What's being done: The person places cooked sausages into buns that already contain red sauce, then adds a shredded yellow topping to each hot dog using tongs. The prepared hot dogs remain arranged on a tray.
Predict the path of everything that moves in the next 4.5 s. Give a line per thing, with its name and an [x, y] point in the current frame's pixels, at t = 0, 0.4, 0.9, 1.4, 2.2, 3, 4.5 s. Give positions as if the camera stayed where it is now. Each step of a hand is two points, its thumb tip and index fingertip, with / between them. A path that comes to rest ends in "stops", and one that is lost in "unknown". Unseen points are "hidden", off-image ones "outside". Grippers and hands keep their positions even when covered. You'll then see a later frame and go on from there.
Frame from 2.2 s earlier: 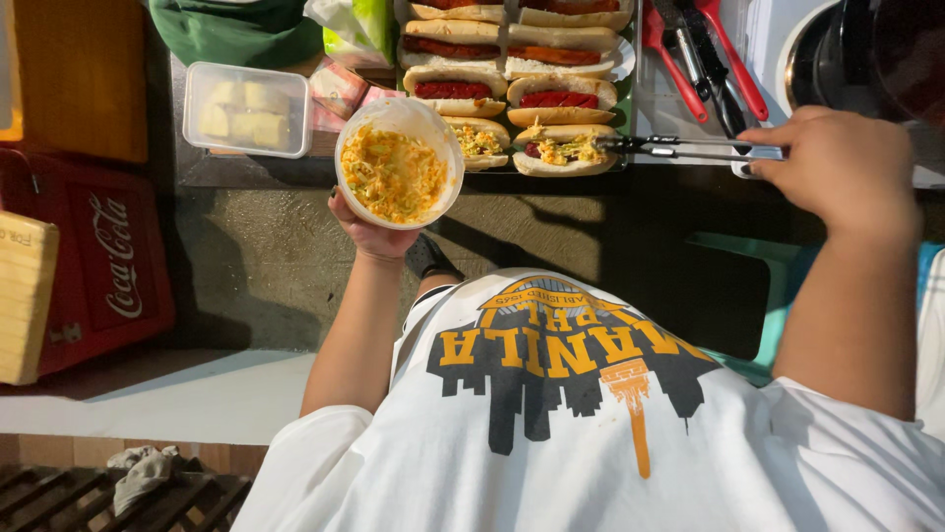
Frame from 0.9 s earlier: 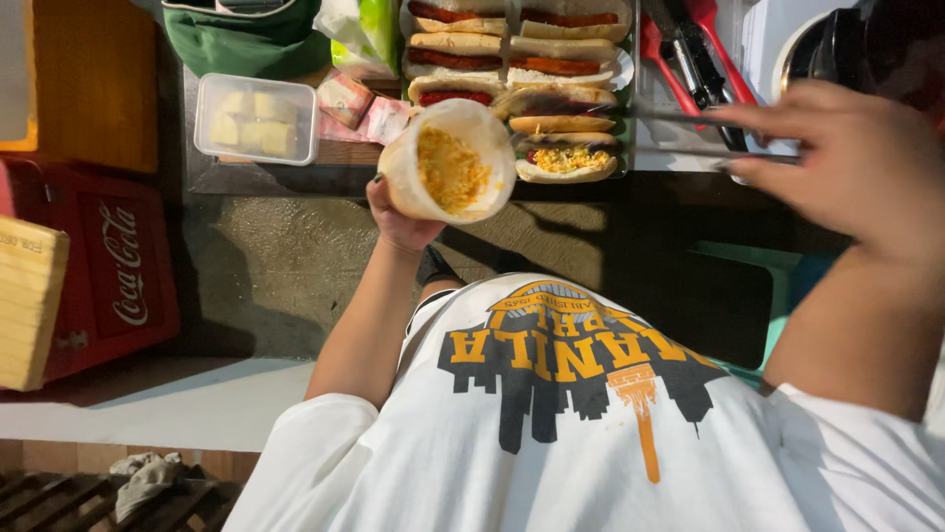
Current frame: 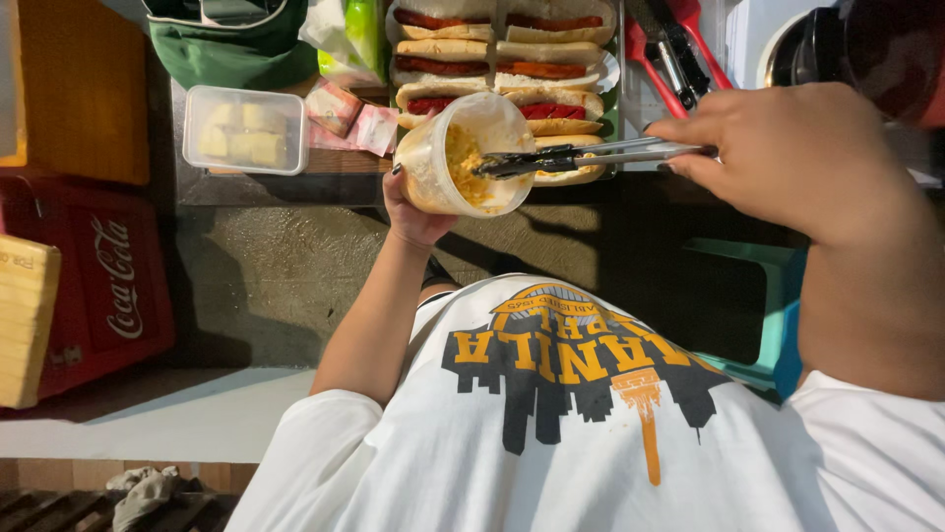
round plastic tub of yellow topping: [467, 155] [467, 146] [469, 139] [425, 150] [421, 168] [426, 169] [500, 144]
metal tongs with black tips: [594, 154] [590, 149] [611, 130] [645, 109] [670, 89] [670, 99] [625, 138]
left hand: [393, 171]/[437, 118] [396, 165]/[442, 120] [397, 157]/[443, 122] [359, 182]/[399, 127] [355, 199]/[393, 147] [360, 194]/[397, 144] [429, 154]/[471, 97]
right hand: [681, 165]/[668, 132] [681, 156]/[675, 127] [699, 148]/[688, 112] [710, 130]/[709, 98] [739, 105]/[738, 85] [740, 110]/[735, 86] [709, 143]/[696, 111]

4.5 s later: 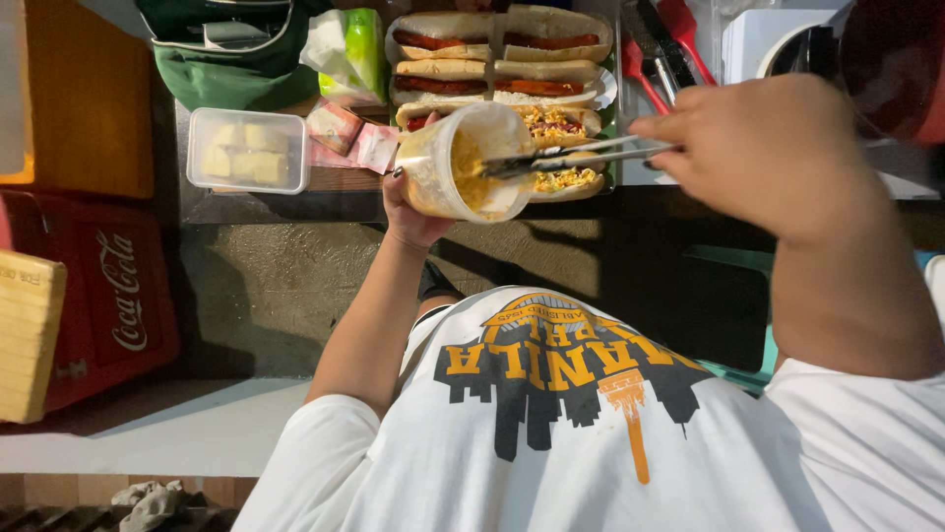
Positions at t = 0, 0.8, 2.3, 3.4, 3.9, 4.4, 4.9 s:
round plastic tub of yellow topping: [467, 163] [434, 160] [410, 178] [376, 144] [340, 147] [351, 170] [350, 159]
metal tongs with black tips: [579, 155] [620, 118] [509, 162] [483, 150] [519, 143] [533, 153] [537, 145]
left hand: [395, 175]/[438, 118] [366, 186]/[409, 144] [332, 196]/[379, 136] [295, 160]/[333, 113] [262, 176]/[310, 134] [263, 179]/[317, 141] [269, 183]/[321, 143]
right hand: [658, 159]/[645, 127] [681, 130]/[675, 98] [599, 181]/[578, 124] [569, 173]/[558, 132] [575, 161]/[567, 132] [580, 166]/[573, 138] [587, 158]/[583, 133]

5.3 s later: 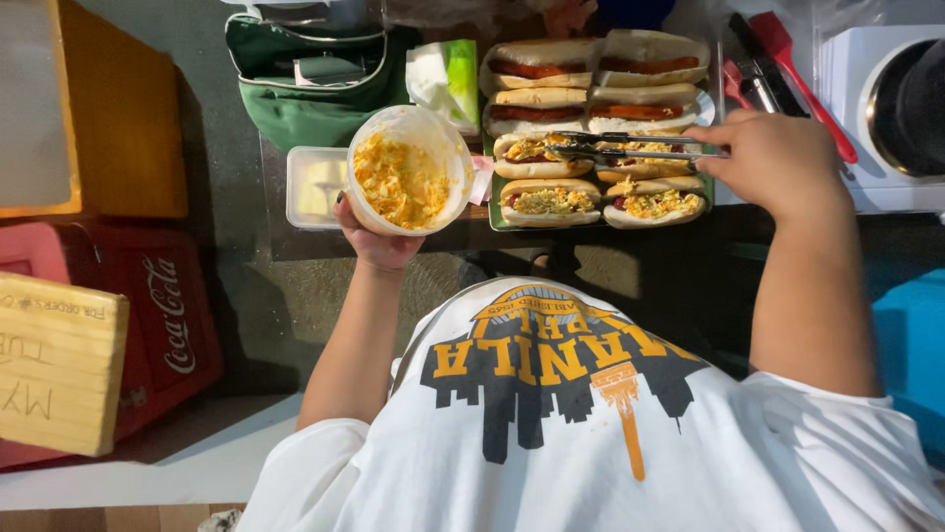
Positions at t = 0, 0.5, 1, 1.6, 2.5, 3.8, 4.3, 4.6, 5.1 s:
round plastic tub of yellow topping: [409, 170] [407, 173] [409, 175] [405, 174] [357, 165] [478, 160] [494, 154] [491, 147] [471, 142]
metal tongs with black tips: [635, 146] [633, 156] [612, 148] [611, 145] [640, 152] [583, 188] [607, 176] [623, 171] [706, 136]
left hand: [338, 197]/[383, 156] [334, 198]/[381, 157] [337, 201]/[380, 156] [337, 201]/[378, 155] [300, 209]/[341, 151] [399, 169]/[450, 105] [413, 157]/[468, 95] [414, 156]/[465, 94] [397, 158]/[447, 122]
right hand: [699, 162]/[695, 137] [700, 168]/[691, 145] [675, 157]/[666, 135] [678, 157]/[669, 132] [705, 168]/[697, 142] [684, 211]/[667, 171] [717, 212]/[704, 169] [725, 203]/[716, 160] [785, 176]/[789, 137]

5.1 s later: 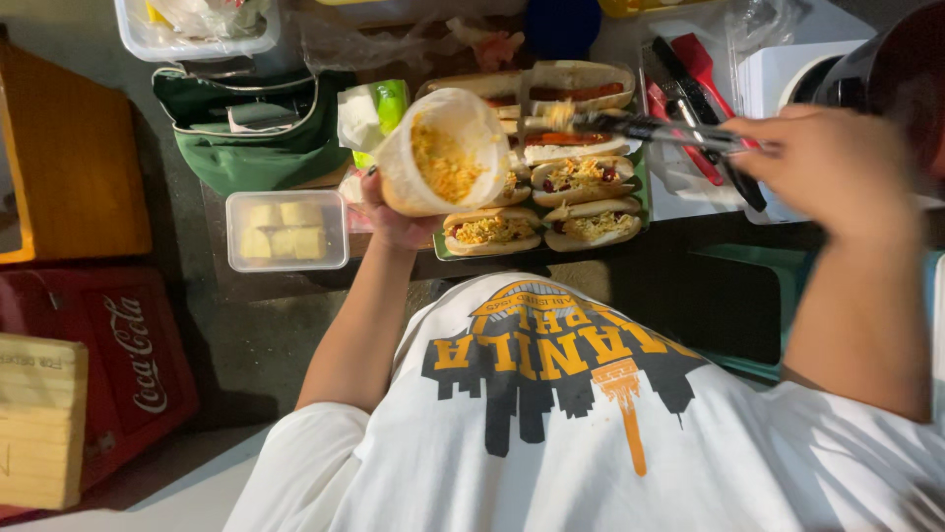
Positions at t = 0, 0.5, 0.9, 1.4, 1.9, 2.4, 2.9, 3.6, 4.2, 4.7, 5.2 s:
round plastic tub of yellow topping: [443, 152] [414, 171] [419, 172] [418, 173] stops
metal tongs with black tips: [664, 132] [634, 132] [635, 127] [653, 130] [662, 131] [662, 137] [637, 134] [689, 135] [678, 164] [684, 162] [690, 160]
left hand: [372, 171]/[418, 134] [345, 197]/[386, 153] [346, 197]/[392, 153] [344, 194]/[390, 152] [342, 194]/[387, 149] stops
right hand: [740, 163]/[739, 127] [695, 158]/[693, 123] [692, 146]/[689, 120] [718, 151]/[714, 123] [719, 150]/[713, 125] [716, 156]/[710, 129] [699, 152]/[693, 128] [750, 154]/[742, 131] [722, 204]/[728, 170] [728, 202]/[733, 170] [733, 204]/[739, 169]

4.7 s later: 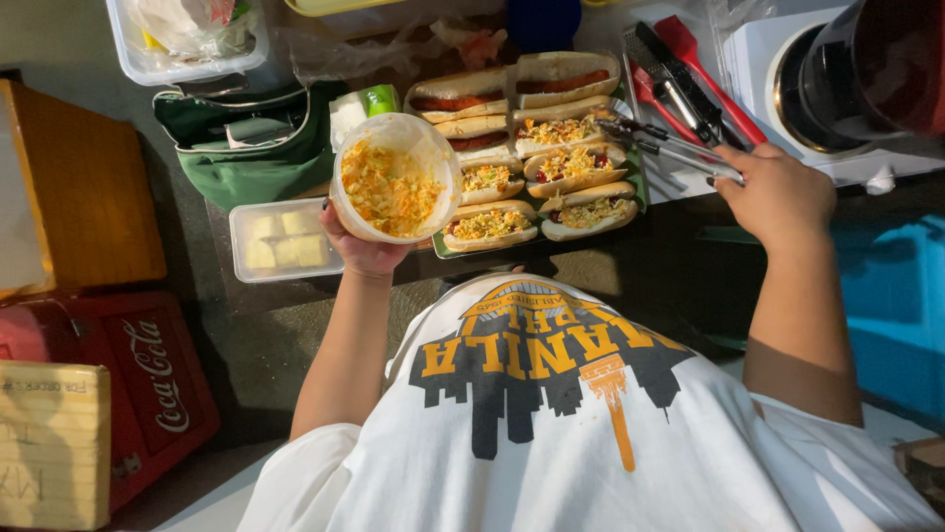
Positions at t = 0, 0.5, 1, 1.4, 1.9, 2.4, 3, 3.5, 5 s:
round plastic tub of yellow topping: [394, 177] [396, 178] [400, 176] [405, 178] [402, 178] [408, 169] [443, 177] [429, 174] [448, 106]
metal tongs with black tips: [672, 149] [677, 148] [672, 153] [652, 176] [670, 164] [660, 166] [533, 170] [511, 183] [616, 54]
left hand: [323, 207]/[366, 156] [325, 206]/[369, 156] [329, 204]/[374, 153] [333, 203]/[378, 152] [328, 206]/[372, 155] [338, 199]/[382, 151] [371, 182]/[412, 113] [352, 183]/[389, 108] [374, 121]/[424, 92]
right hand: [719, 187]/[722, 154] [724, 188]/[728, 153] [698, 216]/[716, 182] [684, 223]/[696, 189] [701, 199]/[707, 170] [688, 213]/[697, 180] [608, 209]/[592, 131] [584, 200]/[582, 168] [702, 70]/[699, 31]

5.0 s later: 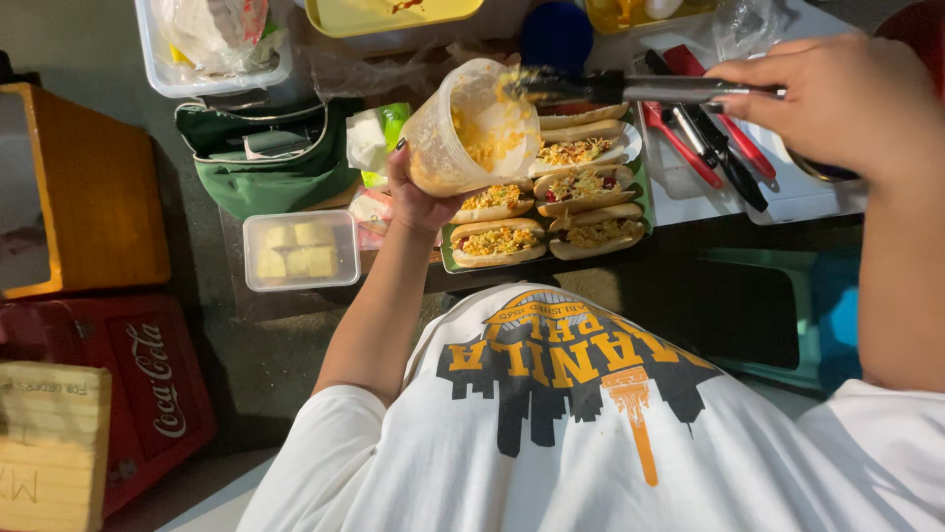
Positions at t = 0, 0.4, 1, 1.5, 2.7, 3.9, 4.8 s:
round plastic tub of yellow topping: [471, 130] [451, 140] [431, 181] [429, 182] [431, 182] [435, 184] [483, 154]
metal tongs with black tips: [642, 89] [686, 75] [646, 91] [656, 90] [703, 87] [701, 90] [684, 127]
left hand: [399, 144]/[447, 116] [381, 166]/[430, 128] [359, 208]/[406, 167] [359, 207]/[403, 166] [359, 205]/[404, 163] [365, 202]/[407, 160] [416, 171]/[458, 140]
right hand: [727, 107]/[724, 70] [757, 102]/[758, 74] [708, 103]/[707, 78] [714, 94]/[716, 75] [771, 92]/[773, 68] [760, 94]/[759, 71] [724, 171]/[728, 135]

